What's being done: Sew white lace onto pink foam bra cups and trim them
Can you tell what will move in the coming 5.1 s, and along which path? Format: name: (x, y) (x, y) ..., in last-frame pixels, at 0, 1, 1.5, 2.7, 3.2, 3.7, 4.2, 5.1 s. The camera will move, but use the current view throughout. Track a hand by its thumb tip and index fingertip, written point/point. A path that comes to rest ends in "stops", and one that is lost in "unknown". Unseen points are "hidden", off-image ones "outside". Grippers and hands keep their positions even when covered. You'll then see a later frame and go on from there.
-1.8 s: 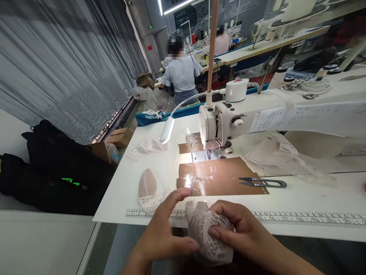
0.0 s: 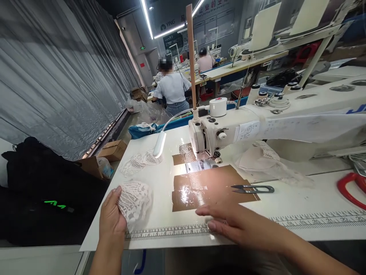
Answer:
pink foam bra cup with white lace: (135, 204) (196, 195) (193, 185) (187, 177) (180, 187) (178, 186) (145, 197) (145, 197)
pink foam bra cup with white lace: (147, 208) (147, 208) (147, 208) (147, 208) (123, 206) (195, 232) (216, 210) (203, 246)
left hand: (124, 188)/(124, 186) (200, 184)/(206, 183) (202, 174)/(207, 171) (195, 178)/(196, 169) (112, 206)/(116, 207) (183, 201)/(183, 185) (173, 232)/(167, 194) (196, 246)/(187, 200)
right hand: (210, 224)/(197, 214) (214, 186)/(207, 187) (213, 178)/(205, 176) (214, 177)/(204, 177) (210, 182)/(203, 180) (202, 208)/(200, 203) (224, 216)/(223, 213) (209, 238)/(207, 242)

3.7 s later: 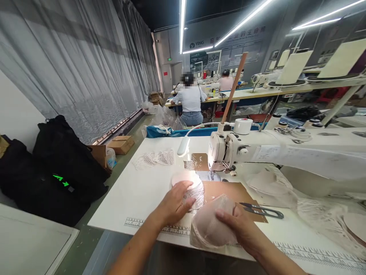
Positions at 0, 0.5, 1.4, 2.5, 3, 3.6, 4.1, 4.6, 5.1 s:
pink foam bra cup with white lace: (188, 189) (154, 190) stops
pink foam bra cup with white lace: (213, 223) (231, 214) (213, 245) (207, 240) (213, 239) (210, 238) (213, 240) (217, 235) (217, 224)
left hand: (194, 201)/(195, 187) (181, 226)/(178, 192) (205, 241)/(199, 200) (197, 232)/(199, 228) (207, 248)/(201, 212) (211, 250)/(208, 227) (215, 227)/(211, 223) (216, 211)/(211, 220) (208, 196)/(203, 206)
right hand: (216, 209)/(210, 207) (235, 222)/(232, 221) (220, 235)/(215, 242) (218, 214)/(208, 218) (212, 224)/(221, 232) (214, 232)/(217, 243) (213, 219)/(222, 232) (215, 210)/(223, 221) (220, 201)/(219, 205)

